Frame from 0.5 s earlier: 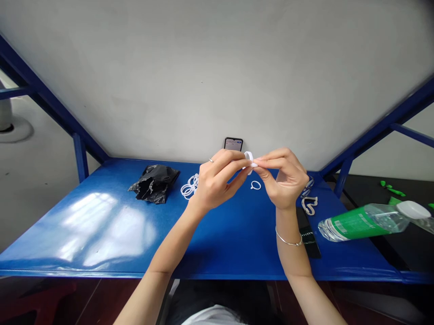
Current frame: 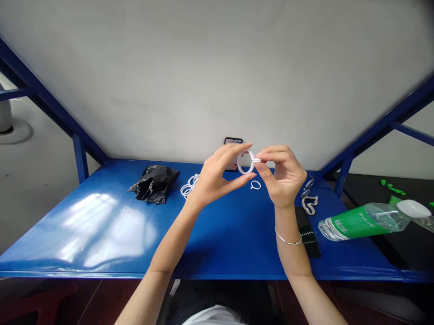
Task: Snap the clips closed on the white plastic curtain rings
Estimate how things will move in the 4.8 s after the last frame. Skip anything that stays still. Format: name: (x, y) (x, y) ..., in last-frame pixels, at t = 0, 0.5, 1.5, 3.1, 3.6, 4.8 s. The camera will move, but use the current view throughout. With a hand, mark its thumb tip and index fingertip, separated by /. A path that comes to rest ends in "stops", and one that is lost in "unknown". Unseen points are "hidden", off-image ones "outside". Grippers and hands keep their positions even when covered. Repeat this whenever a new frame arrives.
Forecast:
white plastic curtain ring: (246, 162) (239, 157) (237, 160) (256, 183) stops
white plastic curtain ring: hidden hidden hidden hidden (226, 163) (238, 164)
left hand: (255, 173)/(255, 146) (245, 166)/(245, 139) (243, 164)/(242, 150) unknown
right hand: (254, 161)/(255, 160) (251, 159)/(250, 158) (249, 161)/(247, 162) (259, 182)/(257, 181) (243, 168)/(242, 165) (251, 167)/(250, 165)

